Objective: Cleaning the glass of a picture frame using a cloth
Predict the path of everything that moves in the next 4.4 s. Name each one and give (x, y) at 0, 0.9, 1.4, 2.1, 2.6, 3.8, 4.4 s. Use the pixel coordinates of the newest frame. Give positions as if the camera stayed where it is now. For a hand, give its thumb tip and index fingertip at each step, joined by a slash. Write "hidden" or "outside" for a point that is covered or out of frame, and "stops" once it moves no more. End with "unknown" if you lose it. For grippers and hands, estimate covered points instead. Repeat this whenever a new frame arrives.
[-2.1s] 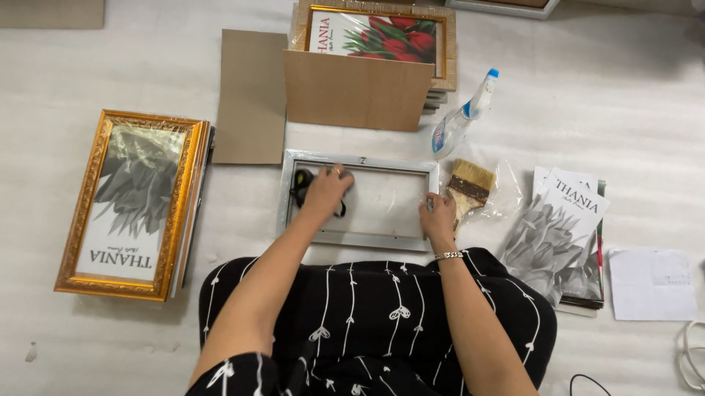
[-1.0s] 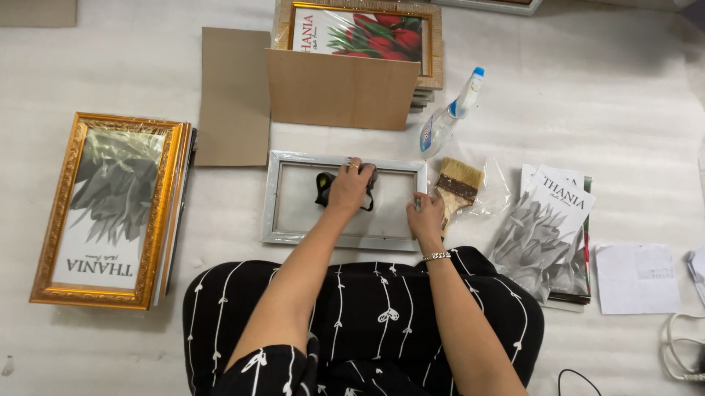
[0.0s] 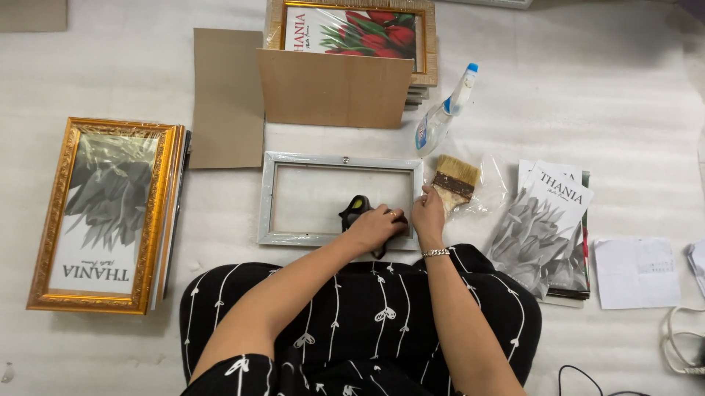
black cleaning cloth: (368, 221) (331, 198) (283, 201) (376, 210) (275, 213) (259, 228) (378, 214)
left hand: (395, 227)/(400, 226) (359, 182)/(362, 173) (294, 177)/(292, 170) (403, 198)/(404, 198) (285, 196)/(283, 191) (282, 203)/(287, 203) (408, 201)/(407, 206)

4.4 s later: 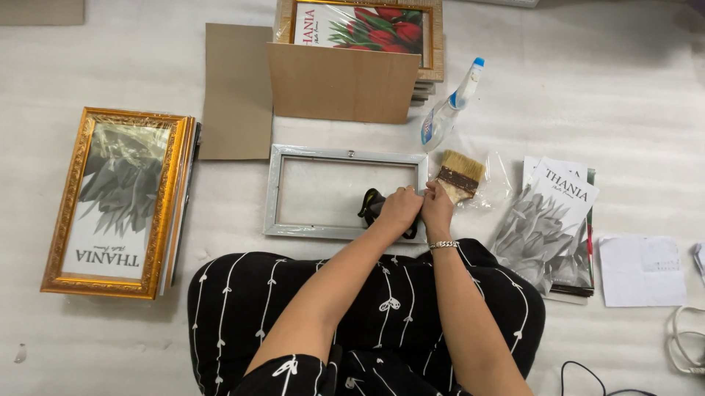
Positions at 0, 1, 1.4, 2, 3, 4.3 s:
black cleaning cloth: (382, 210) (285, 202) (373, 199) (338, 195) (319, 201) (377, 204)
left hand: (411, 198)/(410, 202) (320, 207)/(320, 213) (408, 205)/(402, 213) (368, 209)/(367, 211) (354, 210)/(355, 213) (409, 210)/(405, 218)

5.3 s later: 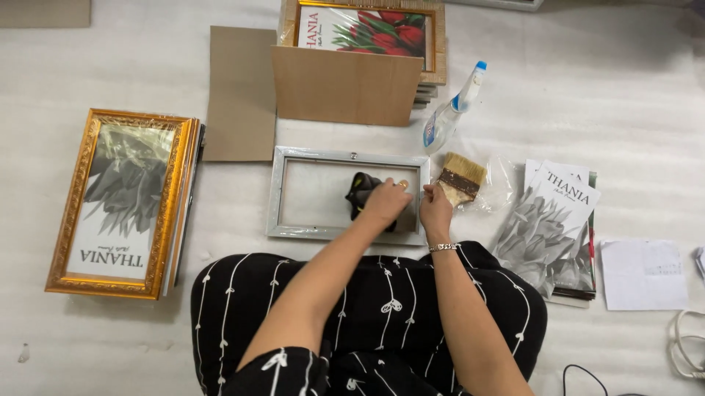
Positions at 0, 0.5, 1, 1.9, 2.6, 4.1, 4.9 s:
black cleaning cloth: (369, 197) (281, 192) (387, 197) (298, 193) (388, 189) (341, 188) (313, 178)
left hand: (405, 195)/(406, 199) (302, 179)/(307, 180) (414, 194)/(420, 180) (310, 170)/(310, 167) (418, 178)/(419, 179) (355, 192)/(368, 189) (324, 179)/(337, 171)

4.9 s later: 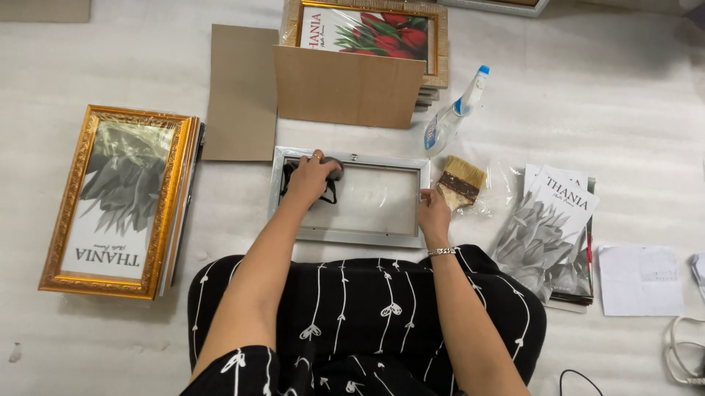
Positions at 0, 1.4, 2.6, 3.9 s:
black cleaning cloth: (310, 178) (285, 207) (299, 191) (231, 209)
left hand: (321, 179)/(334, 172) (298, 197)/(303, 186) (307, 165)/(306, 162) (287, 203)/(277, 180)

